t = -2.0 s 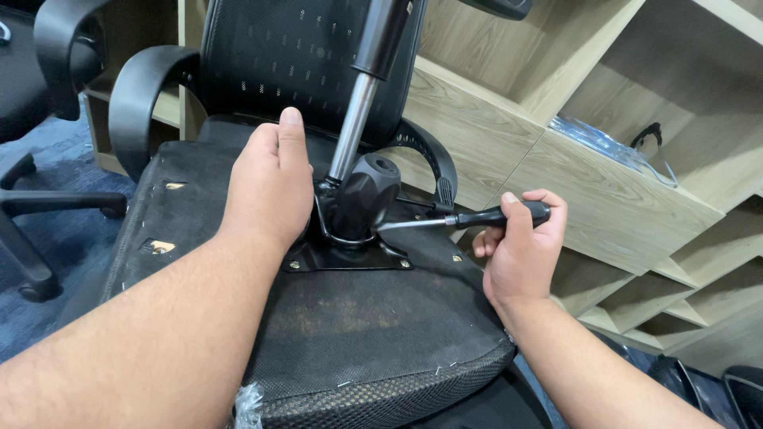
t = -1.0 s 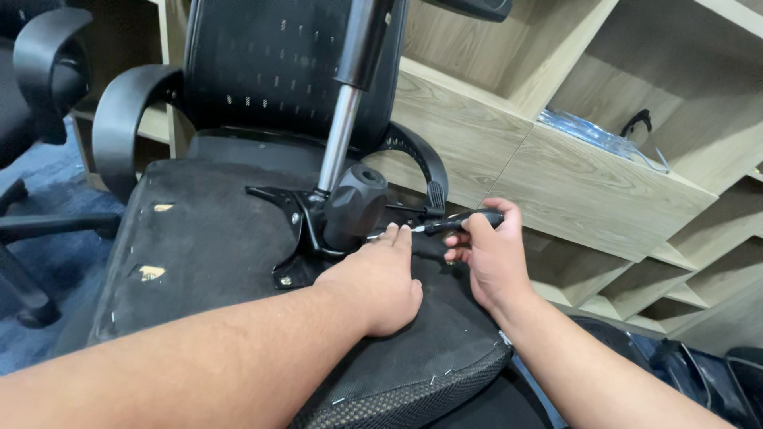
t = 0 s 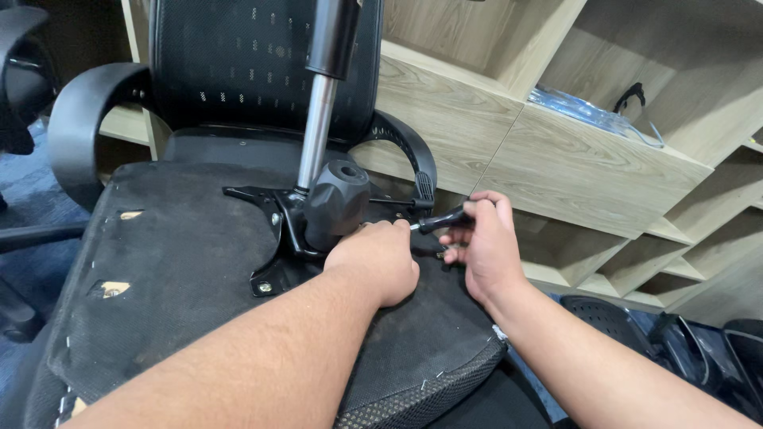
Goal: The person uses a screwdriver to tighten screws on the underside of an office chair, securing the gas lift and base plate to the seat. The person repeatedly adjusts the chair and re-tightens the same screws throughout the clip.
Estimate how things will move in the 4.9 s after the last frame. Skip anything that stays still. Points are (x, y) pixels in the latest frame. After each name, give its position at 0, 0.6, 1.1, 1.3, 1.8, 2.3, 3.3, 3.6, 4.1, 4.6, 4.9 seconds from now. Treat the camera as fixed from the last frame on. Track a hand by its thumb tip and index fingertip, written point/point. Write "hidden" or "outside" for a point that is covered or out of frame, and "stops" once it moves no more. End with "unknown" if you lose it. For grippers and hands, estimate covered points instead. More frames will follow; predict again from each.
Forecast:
right hand: (472, 206)/(474, 201) (458, 199)/(469, 205) (469, 196)/(474, 201) (483, 206)/(476, 200) (480, 211)/(484, 195) (481, 211)/(487, 195) (475, 192)/(478, 185) (486, 207)/(486, 190) (486, 204)/(481, 187) (476, 194)/(476, 191) (485, 212)/(485, 195)

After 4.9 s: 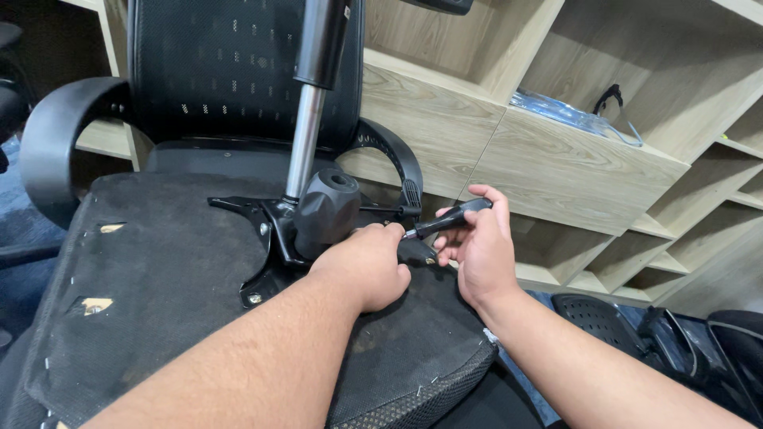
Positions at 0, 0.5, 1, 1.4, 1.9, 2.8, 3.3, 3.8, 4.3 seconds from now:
right hand: (473, 215)/(473, 198) (476, 199)/(467, 195) (459, 199)/(464, 198) (455, 201)/(466, 195) (469, 207)/(470, 194) (472, 214)/(471, 195) (474, 198)/(466, 198) (462, 197)/(465, 199) (470, 203)/(471, 194)

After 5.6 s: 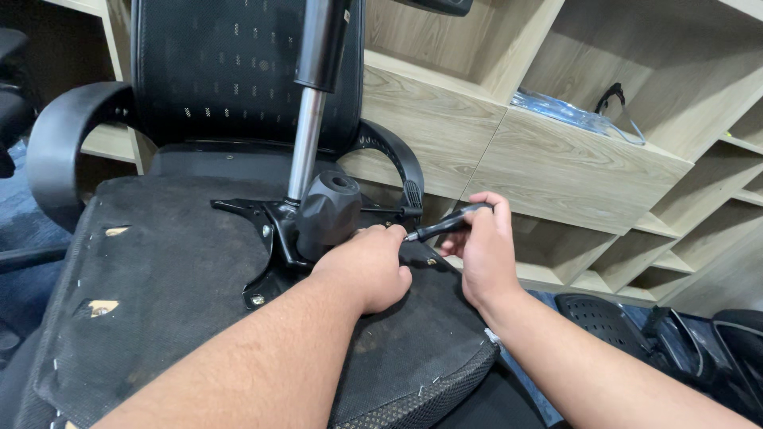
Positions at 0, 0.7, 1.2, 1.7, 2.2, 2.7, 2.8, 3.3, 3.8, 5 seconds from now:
right hand: (473, 211)/(472, 198) (467, 204)/(470, 203) (469, 209)/(470, 201) (472, 213)/(471, 201) (465, 196)/(463, 196) (462, 204)/(464, 199) (474, 213)/(471, 196) (470, 210)/(467, 201) (460, 200)/(463, 202) (468, 206)/(469, 207)

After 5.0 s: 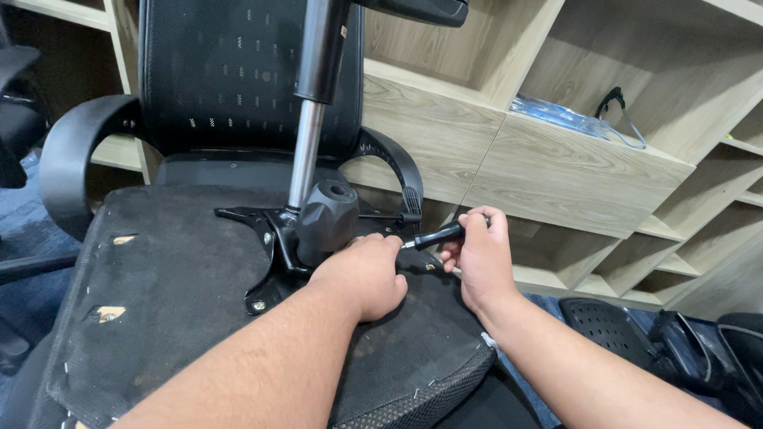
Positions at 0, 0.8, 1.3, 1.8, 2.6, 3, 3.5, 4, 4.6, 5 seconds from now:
black-handled screwdriver: (436, 236) (436, 233) (436, 235) (436, 237) (437, 236) (437, 238) (436, 237) (440, 225) (496, 210) (490, 213)
left hand: (396, 280)/(392, 254) (393, 276)/(392, 251) (396, 281)/(390, 255) (396, 282)/(389, 258) (398, 281)/(391, 253) (399, 281)/(392, 255) (398, 279)/(395, 249) (402, 272)/(409, 234) (402, 283)/(406, 279) (402, 284)/(405, 282)
right hand: (466, 212)/(467, 213) (454, 212)/(468, 206) (465, 208)/(464, 211) (462, 206)/(458, 216) (468, 205)/(464, 213) (455, 209)/(457, 215) (454, 217)/(462, 213) (459, 211)/(480, 187) (511, 189)/(557, 155) (503, 196)/(545, 157)

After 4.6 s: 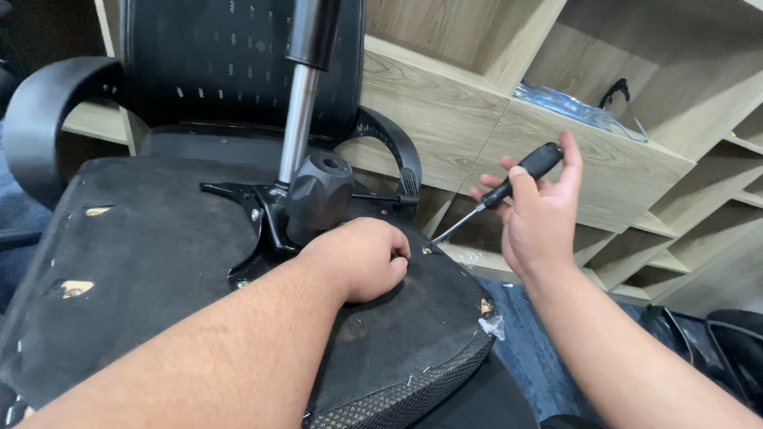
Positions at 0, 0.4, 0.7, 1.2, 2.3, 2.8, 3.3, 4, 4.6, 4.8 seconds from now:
black-handled screwdriver: (498, 193) (492, 196) (492, 195) (493, 197) (472, 185) (468, 183) (454, 186) (470, 184) (488, 203) (494, 211)
right hand: (516, 171)/(566, 136) (507, 178)/(553, 138) (507, 177)/(551, 136) (507, 179)/(547, 139) (521, 115)/(506, 116) (495, 103)/(489, 115) (461, 101)/(467, 119) (490, 116)/(498, 127) (528, 141)/(530, 155) (532, 160)/(536, 166)

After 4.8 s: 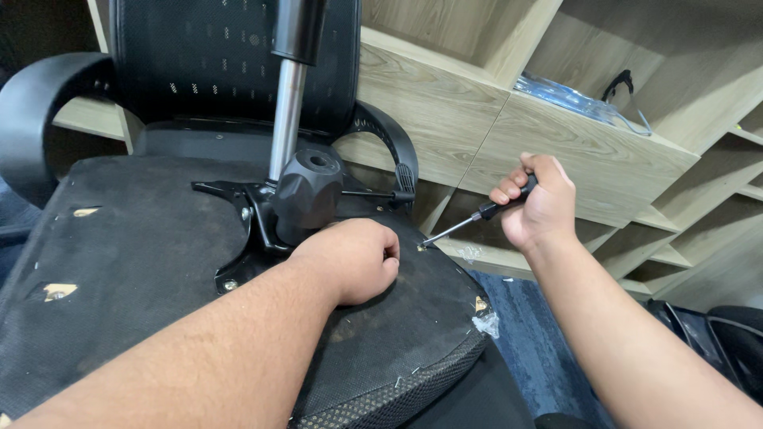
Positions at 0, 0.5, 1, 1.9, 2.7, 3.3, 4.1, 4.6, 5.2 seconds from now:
black-handled screwdriver: (489, 209) (463, 186) (421, 158) (379, 154) (388, 155) (437, 117) (415, 148) (414, 148) (406, 145)
left hand: (391, 265)/(391, 265) (393, 268)/(392, 263) (397, 265)/(393, 252) stops
right hand: (528, 157)/(532, 163) (478, 124)/(487, 141) (444, 88)/(447, 111) (372, 89)/(384, 102) (388, 91)/(397, 105) (467, 46)/(468, 69) (426, 94)/(434, 101) (422, 111)/(433, 101) (406, 94)/(419, 101)

